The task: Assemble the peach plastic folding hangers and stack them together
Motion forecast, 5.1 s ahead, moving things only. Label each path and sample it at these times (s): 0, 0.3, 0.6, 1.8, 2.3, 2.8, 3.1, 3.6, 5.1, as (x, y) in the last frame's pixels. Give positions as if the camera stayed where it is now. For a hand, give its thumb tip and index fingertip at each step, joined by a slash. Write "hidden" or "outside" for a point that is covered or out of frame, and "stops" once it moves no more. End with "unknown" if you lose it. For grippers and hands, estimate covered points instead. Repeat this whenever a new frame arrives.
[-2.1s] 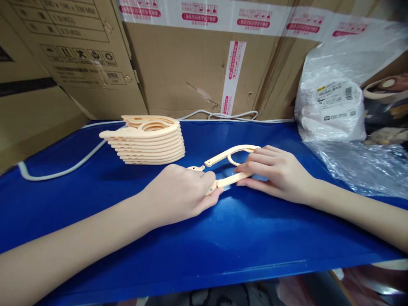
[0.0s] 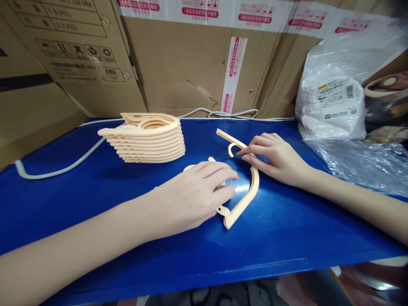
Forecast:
peach folding hanger body: (249, 177) (248, 177) (247, 177) (244, 173) (239, 177) (240, 193) (246, 206) (242, 206) (215, 177)
peach hanger hook piece: (219, 194) (225, 181) (224, 181) hidden hidden (229, 201) (233, 214) hidden hidden
peach hanger hook piece: (188, 169) (188, 169) (188, 169) (188, 169) (188, 169) (188, 169) (188, 169) (193, 168) (258, 168)
left hand: (221, 199)/(227, 200) (219, 195)/(230, 200) (214, 190)/(227, 199) (226, 202)/(235, 206) (224, 190)/(231, 189) (224, 210)/(223, 202) (222, 222)/(224, 217) (215, 215)/(221, 215) (201, 172)/(215, 174)
right hand: (245, 158)/(238, 157) (245, 158)/(239, 158) (244, 159)/(238, 159) (242, 166)/(234, 163) (245, 173)/(233, 172) (243, 186)/(239, 182) (229, 172)/(220, 171) (215, 164)/(213, 165) (245, 175)/(240, 166)

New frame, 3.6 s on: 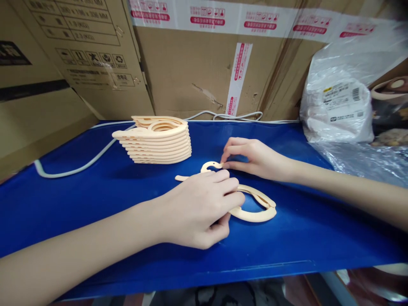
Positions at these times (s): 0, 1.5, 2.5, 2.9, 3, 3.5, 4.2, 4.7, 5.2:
peach folding hanger body: (252, 204) (225, 177) (233, 176) (237, 173) (238, 173) (240, 175) (240, 177) (241, 180) (241, 180)
peach hanger hook piece: (206, 168) (267, 169) (262, 160) (262, 162) (263, 163) (263, 170) (262, 176) (269, 179) (269, 179)
left hand: (227, 212)/(232, 213) (211, 172)/(224, 174) (241, 187)/(232, 192) (243, 179)/(235, 185) (243, 179)/(235, 185) (241, 183)/(239, 184) (241, 184)/(238, 187) (240, 187)/(243, 187) (240, 186)/(242, 185)
right hand: (225, 164)/(223, 166) (253, 175)/(248, 167) (262, 163)/(255, 166) (263, 165)/(268, 178) (263, 166)/(266, 178) (256, 175)/(254, 181) (259, 180)/(253, 178) (259, 182)/(250, 180) (258, 183)/(248, 185)

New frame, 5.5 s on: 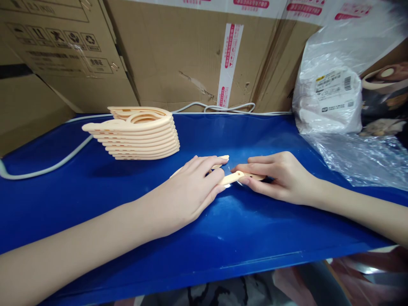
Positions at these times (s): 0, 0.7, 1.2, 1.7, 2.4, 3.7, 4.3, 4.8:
peach folding hanger body: (224, 178) (225, 178) (225, 180) (213, 185) (208, 176) (207, 188) stops
peach hanger hook piece: (253, 177) (254, 177) (254, 181) (265, 189) (242, 160) (226, 193) (225, 182) (223, 169)
left hand: (223, 186)/(226, 184) (222, 188)/(224, 187) (221, 188)/(222, 191) (212, 175)/(218, 164) (209, 167)/(216, 155) (205, 175)/(214, 162) (208, 176)/(219, 164) (199, 168)/(220, 166)
right hand: (244, 180)/(232, 177) (243, 181)/(232, 176) (242, 182)/(240, 181) (250, 221)/(262, 192) (240, 189)/(238, 162) (239, 214)/(225, 198) (237, 192)/(227, 183) (237, 175)/(227, 169)

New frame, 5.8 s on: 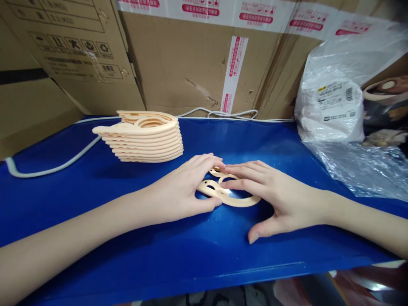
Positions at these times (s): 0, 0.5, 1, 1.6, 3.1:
peach folding hanger body: (231, 189) (231, 181) (230, 170) (143, 84) (134, 110)
peach hanger hook piece: (211, 186) (208, 192) (212, 181) (108, 92) hidden
peach hanger hook piece: (217, 171) hidden hidden (109, 69) hidden
left hand: (218, 200)/(227, 171) (225, 203)/(220, 163) (223, 191)/(222, 147) (130, 97)/(132, 53) unknown
right hand: (249, 240)/(223, 186) (246, 172)/(241, 162) (250, 167)/(257, 179) (244, 188)/(226, 160) (244, 189)/(227, 162)

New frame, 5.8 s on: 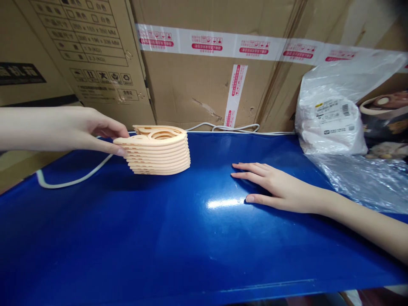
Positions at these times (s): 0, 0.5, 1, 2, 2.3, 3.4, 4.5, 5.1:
clear plastic bag: (363, 180) (363, 180) (363, 180) (363, 180) (360, 186) (247, 192) (251, 207) (253, 207)
right hand: (247, 202)/(231, 177) (247, 202)/(231, 178) (249, 202)/(233, 177) (315, 164)/(317, 151) (321, 167)/(322, 158) (273, 181)/(261, 179) (266, 181)/(265, 178) (266, 181)/(265, 178)

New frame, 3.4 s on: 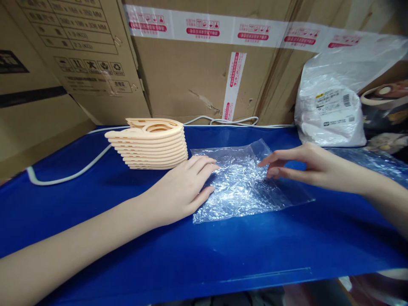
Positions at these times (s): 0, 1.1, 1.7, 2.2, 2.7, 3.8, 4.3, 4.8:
clear plastic bag: (245, 182) (250, 199) (252, 198) (252, 196) (255, 193) (250, 197) (251, 196) (239, 194)
left hand: (215, 186)/(219, 171) (226, 218)/(226, 180) (228, 232)/(229, 177) (227, 214)/(224, 174) (224, 235)/(229, 161) (226, 238)/(230, 154) (226, 237)/(228, 153) (225, 205)/(236, 131)
right hand: (273, 172)/(260, 170) (265, 172)/(264, 170) (266, 173)/(264, 170) (267, 175)/(270, 173) (264, 177)/(253, 177) (256, 229)/(228, 176) (274, 221)/(239, 175) (294, 209)/(257, 167)

